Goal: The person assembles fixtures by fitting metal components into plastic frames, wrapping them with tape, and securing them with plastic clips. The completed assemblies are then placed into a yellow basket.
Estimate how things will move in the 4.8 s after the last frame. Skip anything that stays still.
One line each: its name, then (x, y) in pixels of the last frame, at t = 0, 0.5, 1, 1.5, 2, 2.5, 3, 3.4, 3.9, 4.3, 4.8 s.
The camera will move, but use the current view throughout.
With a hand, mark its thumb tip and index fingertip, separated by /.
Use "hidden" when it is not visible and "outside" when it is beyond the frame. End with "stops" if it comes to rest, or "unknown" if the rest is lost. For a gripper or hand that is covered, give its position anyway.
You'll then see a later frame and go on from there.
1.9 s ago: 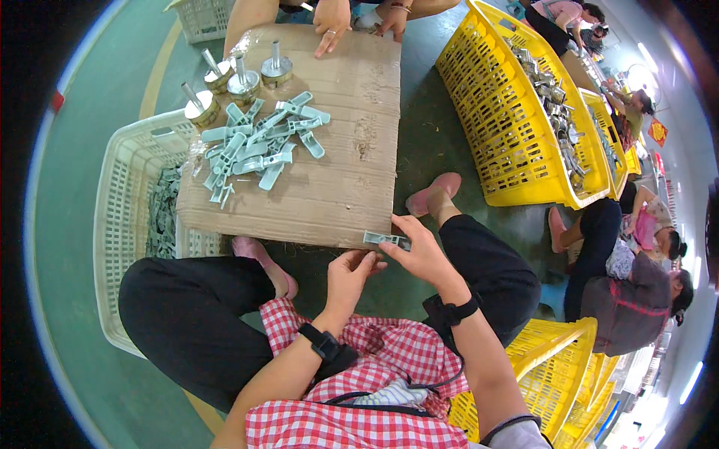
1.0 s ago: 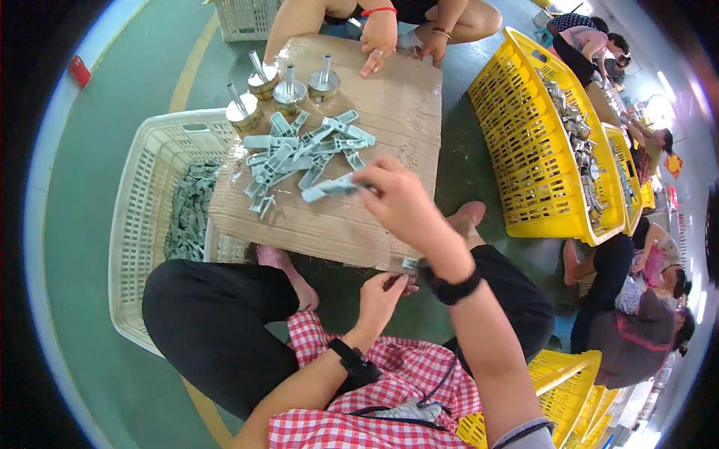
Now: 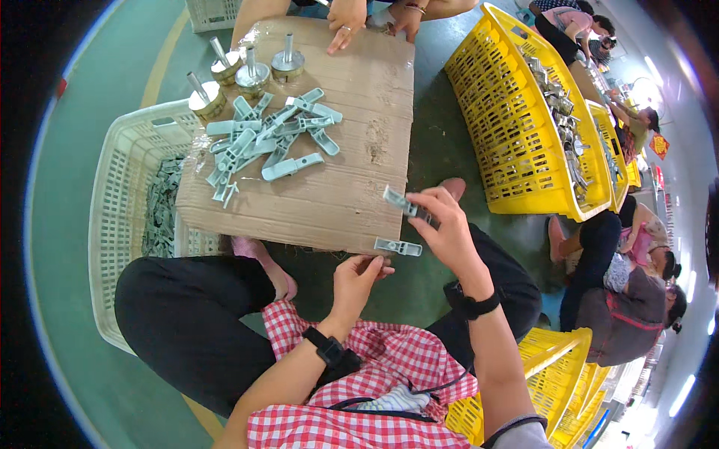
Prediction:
pale blue plastic clip: (407, 205) (399, 225) stops
pale blue plastic clip: (292, 166) (292, 166) (292, 166) (292, 166) (370, 161) (406, 203) (403, 203) (401, 203) (410, 203) stops
pale blue plastic clip: (322, 139) (322, 139) (322, 139) (322, 139) (322, 139) (322, 139) (322, 139) (322, 139) (324, 140) (409, 153) (412, 179)
right hand: (414, 222)/(410, 198) (415, 238)/(407, 217) (412, 238)/(404, 220) (344, 199)/(334, 183) (379, 170)/(382, 146) (421, 212)/(418, 198) (417, 211)/(414, 199) (416, 212)/(413, 199) (328, 144)/(334, 135) (423, 169)/(420, 151) (426, 192)/(424, 177)

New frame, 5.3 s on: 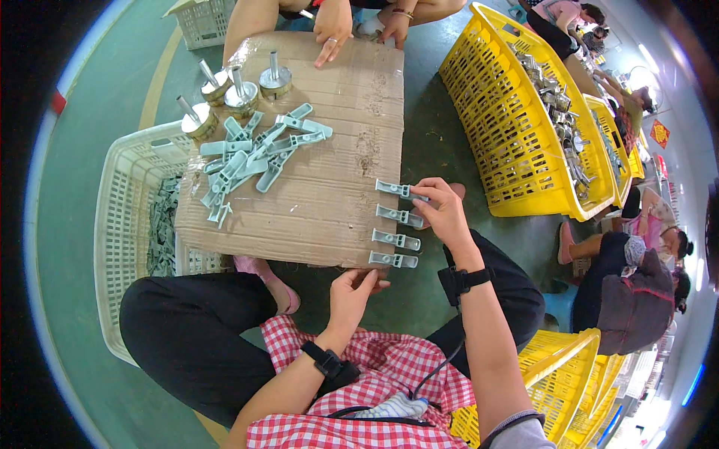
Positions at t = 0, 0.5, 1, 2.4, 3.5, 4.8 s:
pale blue plastic clip: (303, 139) (303, 139) (317, 165) (401, 168) stops
pale blue plastic clip: (306, 125) (306, 125) (306, 125) (306, 125) hidden (401, 144)
right hand: (415, 202)/(412, 189) (387, 162)/(389, 151) (329, 158)/(308, 151) (406, 176)/(401, 161) (316, 139)/(307, 128) (415, 143)/(407, 140)

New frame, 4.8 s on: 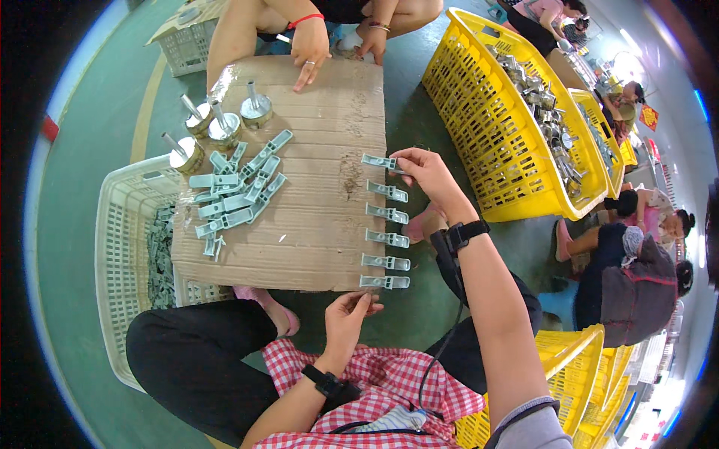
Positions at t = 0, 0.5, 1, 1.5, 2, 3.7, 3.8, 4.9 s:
round metal component with shaft: (226, 130) (226, 130) (226, 130) (226, 130) (225, 131) (374, 279) (374, 279) (381, 277)
right hand: (399, 161)/(391, 159) (398, 165)/(390, 162) (397, 168)/(391, 162) (392, 151)/(394, 135) (219, 156)/(242, 119) (386, 297)/(389, 259) (386, 297)/(389, 259) (393, 294)/(396, 258)

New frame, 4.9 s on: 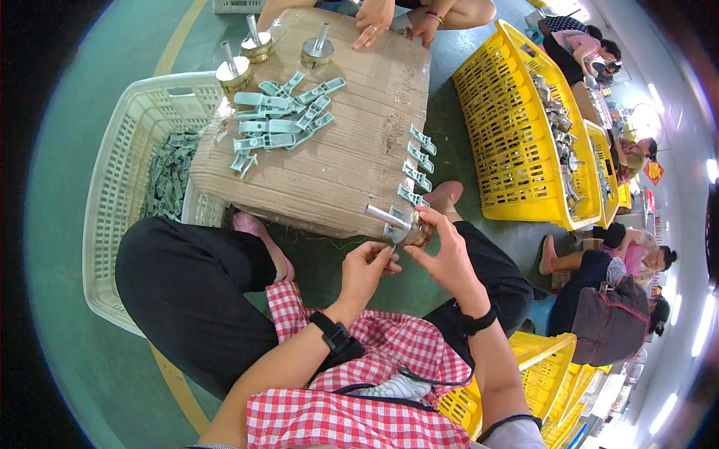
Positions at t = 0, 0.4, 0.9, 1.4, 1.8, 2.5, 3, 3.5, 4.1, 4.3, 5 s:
pale blue plastic clip: (399, 240) (399, 240) (399, 240) (399, 240) (399, 240) (408, 229) (402, 217) hidden hidden hidden hidden
round metal component with shaft: (409, 228) (407, 227) (407, 227) (407, 227) (417, 224) (422, 203) (420, 191) (424, 181) (428, 166) (425, 159) (425, 144)
left hand: (389, 248)/(393, 250) (391, 249)/(393, 252) (391, 246)/(394, 259) (390, 244)/(401, 257) (371, 205)/(370, 174) (389, 229)/(426, 184) (391, 207)/(420, 171) (391, 203)/(414, 162) (379, 182)/(404, 130) (372, 173)/(411, 137) (396, 145)/(421, 124)
right hand: (411, 250)/(423, 215) (410, 250)/(422, 218) (408, 264)/(421, 214) (411, 253)/(421, 215) (413, 247)/(422, 207) (423, 217)/(414, 193) (423, 192)/(408, 183) (427, 208)/(430, 178) (426, 188)/(427, 154) (431, 179)/(424, 150) (436, 152)/(420, 142)

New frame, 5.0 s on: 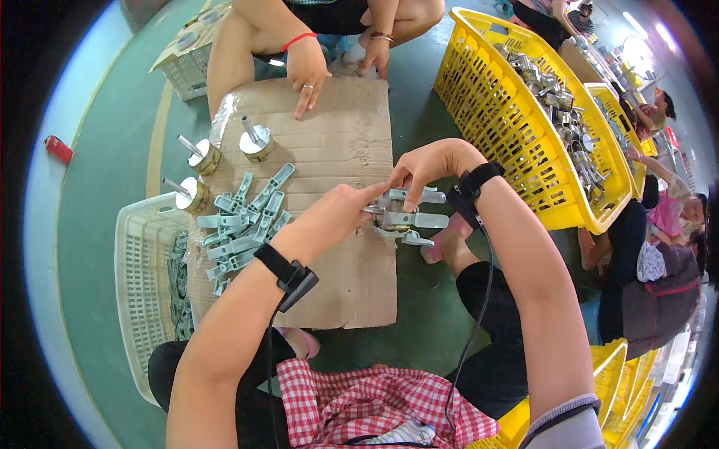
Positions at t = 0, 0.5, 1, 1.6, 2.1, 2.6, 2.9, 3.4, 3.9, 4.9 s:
round metal component with shaft: (392, 213) (391, 199) (385, 186) (390, 158) (388, 144) (378, 120) (382, 113) (365, 87) (369, 91) (352, 215)
left hand: (366, 218)/(386, 185) (369, 207)/(386, 179) (364, 194)/(371, 176) (354, 163)/(373, 154) (363, 145)/(371, 142) (352, 131)/(359, 122) (356, 115)/(362, 108) (345, 96)/(351, 76) (317, 138)/(329, 108) (346, 245)/(349, 183)
right hand: (413, 212)/(397, 199) (414, 227)/(406, 195) (401, 208)/(394, 169) (402, 166)/(387, 144) (408, 174)/(402, 142) (389, 136)/(379, 101) (387, 132)/(384, 92) (378, 98)/(371, 76) (383, 98)/(371, 74) (367, 224)/(361, 184)

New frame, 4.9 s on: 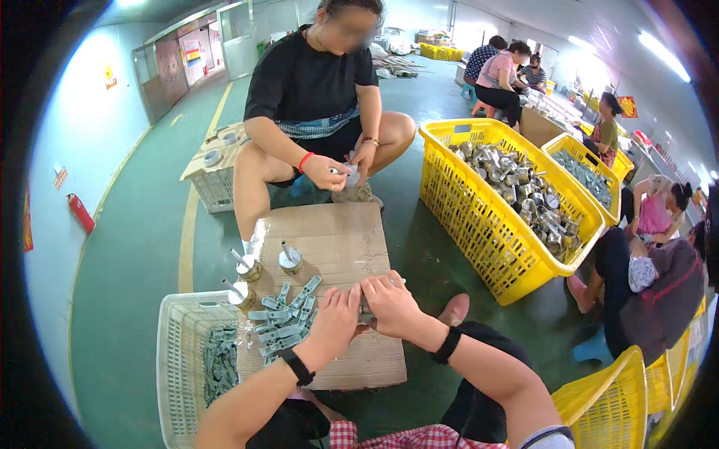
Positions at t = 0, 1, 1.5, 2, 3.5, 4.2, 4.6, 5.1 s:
round metal component with shaft: (365, 305) (363, 281) (369, 276) (373, 285) (367, 290) (362, 283) (372, 295) (373, 295)
left hand: (363, 327)/(361, 284) (365, 304)/(360, 258) (350, 288)/(366, 255) (376, 313)/(368, 253) (365, 305)/(354, 279) (341, 282)/(353, 289) (338, 284)/(362, 297) (334, 283)/(368, 305)
right hand: (376, 310)/(369, 283) (423, 283)/(428, 262) (404, 285)/(398, 276) (437, 268)/(413, 269) (399, 314)/(400, 317) (398, 324)/(403, 324) (394, 317)/(401, 316) (392, 322)/(398, 322)

